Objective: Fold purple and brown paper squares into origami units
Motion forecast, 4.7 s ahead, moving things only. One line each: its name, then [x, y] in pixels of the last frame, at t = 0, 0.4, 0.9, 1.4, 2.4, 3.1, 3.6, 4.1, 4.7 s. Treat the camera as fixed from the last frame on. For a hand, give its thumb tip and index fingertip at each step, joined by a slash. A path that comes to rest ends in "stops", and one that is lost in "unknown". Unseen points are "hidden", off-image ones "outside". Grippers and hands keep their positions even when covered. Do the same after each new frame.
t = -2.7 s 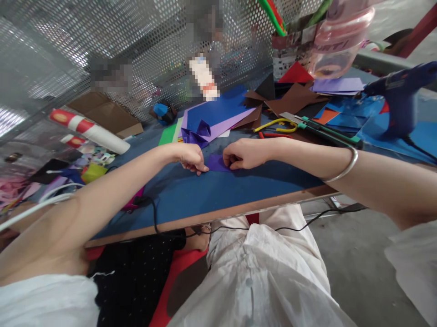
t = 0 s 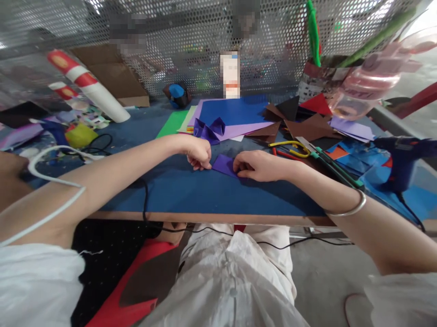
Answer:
purple paper square: [226, 166] [227, 166] [224, 166] [225, 165] [214, 171] [220, 148] [216, 143] [216, 151] [221, 152]
left hand: [211, 174]/[200, 169] [217, 157]/[204, 161] [219, 148]/[215, 153] [221, 146]/[217, 151] [214, 172]/[231, 158] [210, 159]/[220, 141] [209, 158]/[222, 135] [214, 147]/[218, 142] [212, 148]/[225, 147]
right hand: [241, 175]/[235, 173] [238, 168]/[235, 169] [228, 170]/[236, 163] [231, 170]/[231, 162] [228, 164]/[211, 158] [239, 148]/[232, 144] [238, 163]/[219, 153] [228, 166]/[219, 159] [230, 148]/[238, 139]

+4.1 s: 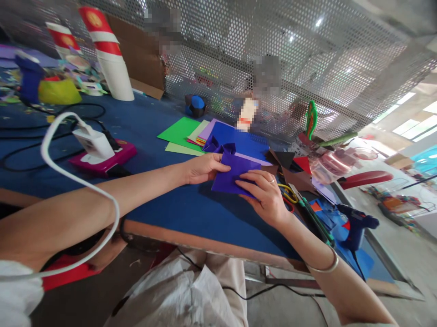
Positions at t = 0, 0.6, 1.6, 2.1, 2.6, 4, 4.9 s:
purple paper square: [234, 174] [239, 177] [242, 179] [242, 180] [241, 180] [238, 185] [241, 181]
left hand: [236, 171]/[237, 167] [240, 172]/[243, 174] [244, 184]/[243, 176] [243, 185]/[241, 178] [244, 182]/[243, 178] [241, 179]/[239, 184] [240, 177]/[241, 178]
right hand: [241, 191]/[235, 182] [250, 176]/[253, 170] [248, 178]/[254, 185] [248, 178]/[253, 184] [248, 178]/[252, 183] [244, 180]/[248, 184] [247, 178]/[253, 183]

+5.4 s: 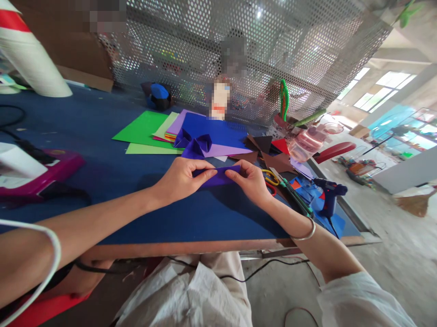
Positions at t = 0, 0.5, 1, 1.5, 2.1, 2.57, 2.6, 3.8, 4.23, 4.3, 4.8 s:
purple paper square: [219, 176] [220, 176] [215, 192] [214, 202] [214, 196] [213, 194] [213, 194] [216, 193] stops
left hand: [218, 172]/[219, 174] [218, 172]/[218, 175] [212, 181]/[203, 193] [209, 193]/[198, 198] [212, 223]/[221, 216] [211, 218]/[221, 207] [211, 218]/[221, 207] [209, 215]/[222, 207] [208, 222]/[219, 211] [208, 221]/[220, 211] [205, 220]/[219, 212]
right hand: [224, 171]/[231, 174] [224, 171]/[232, 175] [218, 182]/[225, 185] [218, 191]/[222, 189] [216, 192]/[222, 190] [215, 192]/[221, 188] [216, 191]/[221, 189] [216, 190]/[220, 182] [213, 196]/[219, 177] [213, 198]/[219, 178] [217, 202]/[220, 174]

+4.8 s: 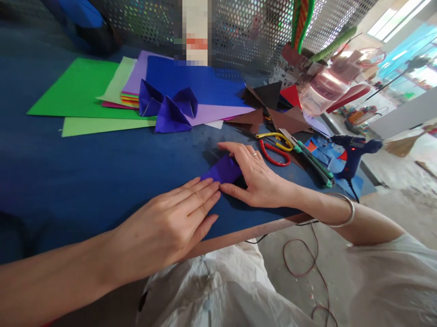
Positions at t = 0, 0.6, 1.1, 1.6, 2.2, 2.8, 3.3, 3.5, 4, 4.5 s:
purple paper square: [218, 174] [219, 176] [220, 176] [213, 178] [210, 186] [215, 182] [211, 185] [210, 186] [211, 186] [214, 182]
left hand: [208, 216]/[224, 199] [209, 216]/[224, 199] [211, 215]/[224, 197] [215, 220]/[222, 196] [192, 238]/[210, 213] [203, 199]/[233, 195] [194, 209]/[228, 201] [185, 216]/[219, 207] [184, 221]/[216, 216] [187, 220]/[218, 213]
right hand: [220, 186]/[217, 148] [228, 179]/[220, 147] [246, 165]/[230, 146] [206, 159]/[205, 155] [208, 162]/[203, 155] [210, 162]/[203, 157] [209, 162]/[203, 156] [209, 162]/[203, 157] [208, 164]/[203, 158] [219, 190]/[223, 184]

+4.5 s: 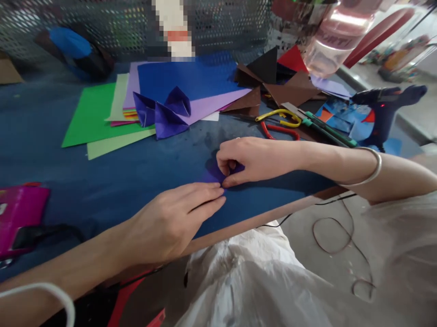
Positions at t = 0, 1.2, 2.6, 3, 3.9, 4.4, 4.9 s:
left hand: [198, 214]/[225, 204] [198, 211]/[228, 202] [197, 210]/[225, 201] [209, 197]/[233, 186] [208, 194]/[235, 191] [193, 211]/[228, 204] [187, 221]/[221, 210]
right hand: [224, 182]/[227, 176] [237, 160]/[244, 160] [227, 165]/[231, 163] [229, 175]/[229, 168] stops

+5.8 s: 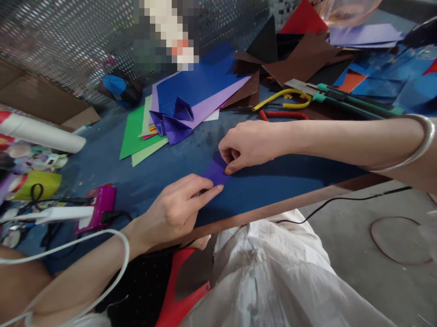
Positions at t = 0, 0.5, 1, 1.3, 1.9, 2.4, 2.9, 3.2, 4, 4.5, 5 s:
purple paper square: [216, 172] [214, 176] [217, 168] [216, 171] [214, 175] [214, 175] [193, 168] [192, 177] [187, 155] [186, 148] [187, 152]
left hand: [200, 198]/[226, 189] [205, 230]/[214, 205] [206, 189]/[231, 180] [200, 200]/[228, 188] [190, 217]/[213, 201] [194, 155]/[205, 142] [189, 160]/[205, 145] [194, 174]/[207, 148] [184, 159]/[187, 133] [168, 145]/[176, 134] [193, 170]/[192, 145]
right hand: [227, 172]/[228, 163] [227, 172]/[228, 164] [227, 171]/[228, 163] [229, 172]/[230, 164] [228, 171]/[230, 164] [222, 179]/[207, 163] [202, 152]/[203, 157] [202, 159]/[194, 159] [206, 167]/[188, 165] [209, 163]/[206, 162] [211, 168]/[207, 167]

